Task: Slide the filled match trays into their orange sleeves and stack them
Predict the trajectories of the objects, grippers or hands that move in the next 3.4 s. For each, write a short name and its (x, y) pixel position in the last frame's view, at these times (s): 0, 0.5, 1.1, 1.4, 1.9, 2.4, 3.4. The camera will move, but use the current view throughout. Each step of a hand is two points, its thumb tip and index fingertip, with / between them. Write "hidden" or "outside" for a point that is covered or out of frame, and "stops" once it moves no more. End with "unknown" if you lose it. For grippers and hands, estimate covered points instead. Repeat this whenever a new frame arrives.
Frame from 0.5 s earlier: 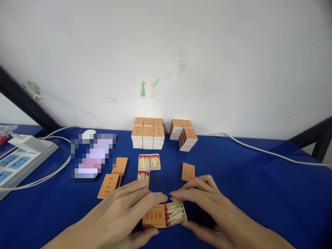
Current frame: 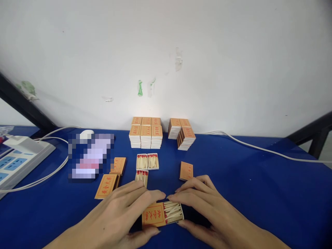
left hand: (147, 223)/(164, 201) (148, 221)/(164, 202) (147, 218)/(163, 199) (147, 219)/(163, 197) (150, 219)/(166, 200) (148, 217)/(163, 194) (149, 215)/(161, 193)
right hand: (181, 217)/(166, 196) (179, 218)/(171, 218) (179, 217)/(169, 211) (181, 216)/(170, 212) (180, 217)/(170, 213) (185, 218)/(168, 211) (185, 213)/(165, 201)

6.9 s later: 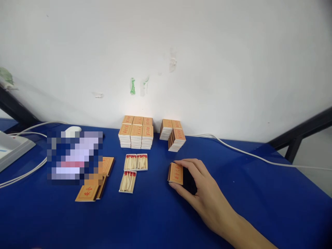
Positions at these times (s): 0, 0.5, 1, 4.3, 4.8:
orange matchbox sleeve: (88, 190) (88, 190) (88, 190) (129, 217) (143, 195)
filled match tray: (128, 182) (128, 182) (128, 182) (157, 200) (167, 197)
right hand: (174, 181)/(175, 164) (175, 180)/(175, 163) (176, 182)/(174, 164) (160, 208)/(161, 192) (171, 203)/(170, 195)

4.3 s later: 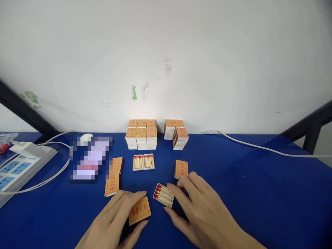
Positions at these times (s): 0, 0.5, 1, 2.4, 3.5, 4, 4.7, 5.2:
orange matchbox sleeve: (139, 210) (151, 191) (150, 198) (149, 201) (151, 219) (168, 194) (187, 167) (185, 166)
filled match tray: (164, 195) (173, 192) (169, 200) (167, 199) (167, 226) hidden hidden hidden
left hand: (145, 217)/(147, 196) (153, 199)/(158, 181) (154, 204)/(156, 184) (155, 208)/(153, 188) (161, 243)/(150, 171) (156, 243)/(160, 175) (160, 228)/(160, 171) (158, 242)/(161, 172)
right hand: (168, 203)/(168, 188) (178, 198)/(177, 190) (175, 206)/(173, 200) (180, 206)/(167, 198) (175, 245)/(161, 218) unknown

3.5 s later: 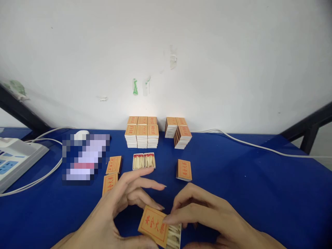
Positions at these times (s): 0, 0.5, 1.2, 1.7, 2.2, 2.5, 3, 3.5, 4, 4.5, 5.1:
orange matchbox sleeve: (184, 169) (184, 169) (184, 169) (184, 169) (184, 169) (184, 169) (184, 169) (184, 169) (184, 169) (182, 175) (176, 158)
orange matchbox sleeve: (154, 225) (173, 198) (192, 168) (188, 166) (186, 168) (186, 169) (186, 167) (187, 167) (182, 167) (179, 165) (174, 150)
closed orange matchbox: hidden hidden hidden hidden hidden hidden hidden hidden (180, 180) (179, 178) (173, 161)
left hand: outside/(152, 172) outside/(161, 176) (165, 236)/(162, 171) outside/(162, 173) outside/(163, 174) (161, 244)/(164, 175) outside/(166, 177) (159, 246)/(165, 177) (161, 238)/(165, 175) (179, 180)/(171, 160) (168, 169)/(164, 156)

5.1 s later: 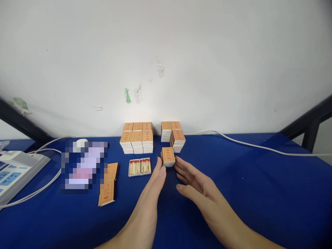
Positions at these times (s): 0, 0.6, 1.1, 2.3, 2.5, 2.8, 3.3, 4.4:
orange matchbox sleeve: (168, 155) (166, 149) (169, 147) (166, 140) (165, 139) hidden hidden (167, 141)
left hand: (161, 176)/(160, 161) (161, 160)/(158, 154) (167, 152)/(166, 145) unknown
right hand: (177, 183)/(174, 157) (182, 176)/(175, 159) (185, 162)/(180, 138) (186, 145)/(175, 133) (186, 133)/(172, 129) (184, 131)/(171, 128) (183, 132)/(173, 128) (179, 173)/(175, 153)

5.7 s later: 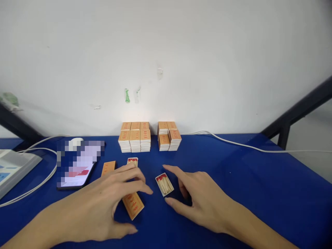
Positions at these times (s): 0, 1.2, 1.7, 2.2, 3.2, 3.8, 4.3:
orange matchbox sleeve: (133, 205) (150, 193) (151, 194) (150, 195) (149, 192) (153, 199) (159, 236)
filled match tray: (164, 185) (166, 182) (168, 183) (167, 186) (166, 191) (167, 199) (174, 240)
left hand: (132, 227)/(152, 198) (149, 198)/(157, 186) (147, 200)/(156, 184) (149, 201)/(157, 186) (151, 200)/(157, 186) (158, 213)/(161, 186) outside/(165, 180)
right hand: (168, 198)/(162, 168) (167, 191)/(167, 178) (170, 191)/(168, 179) (169, 192)/(168, 186) (169, 197)/(164, 192) (167, 208)/(160, 194) outside/(148, 223)

